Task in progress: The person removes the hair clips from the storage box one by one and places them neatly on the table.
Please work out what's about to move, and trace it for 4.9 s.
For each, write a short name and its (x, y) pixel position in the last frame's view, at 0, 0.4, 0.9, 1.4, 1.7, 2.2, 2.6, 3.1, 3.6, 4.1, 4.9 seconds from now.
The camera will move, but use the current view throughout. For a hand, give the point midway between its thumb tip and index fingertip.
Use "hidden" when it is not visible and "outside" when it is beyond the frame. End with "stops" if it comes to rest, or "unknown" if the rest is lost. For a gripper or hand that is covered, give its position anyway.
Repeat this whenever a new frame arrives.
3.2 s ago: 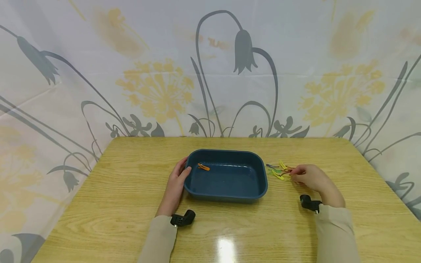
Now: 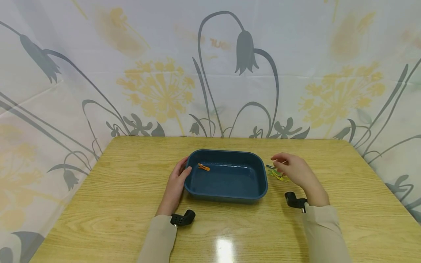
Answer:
right hand: (273, 160) (269, 159) (264, 158) (255, 159) (246, 161) (236, 163) (231, 163) (222, 160) (220, 160) (210, 165) (206, 168)

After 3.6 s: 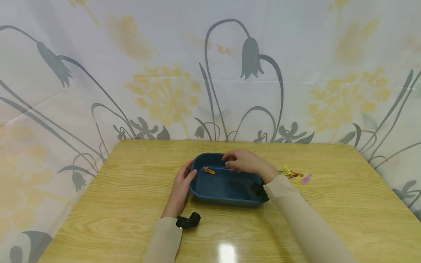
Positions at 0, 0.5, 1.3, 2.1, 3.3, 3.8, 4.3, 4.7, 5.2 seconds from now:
orange hair clip: (209, 171) (209, 171) (209, 171) (207, 175) (213, 172) (220, 170) (230, 171) (244, 170) (265, 168)
right hand: (225, 163) (215, 168) (210, 171) (214, 175) (217, 170) (223, 170) (234, 170) (248, 170) (268, 167)

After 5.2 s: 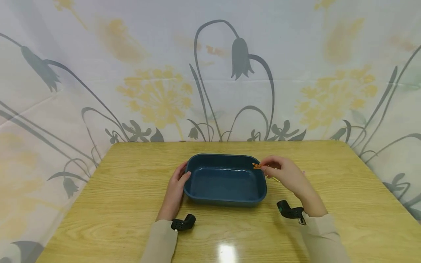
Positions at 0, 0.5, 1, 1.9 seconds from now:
orange hair clip: (258, 167) (273, 168) (277, 177) hidden
right hand: (261, 166) (275, 167) (277, 174) unknown

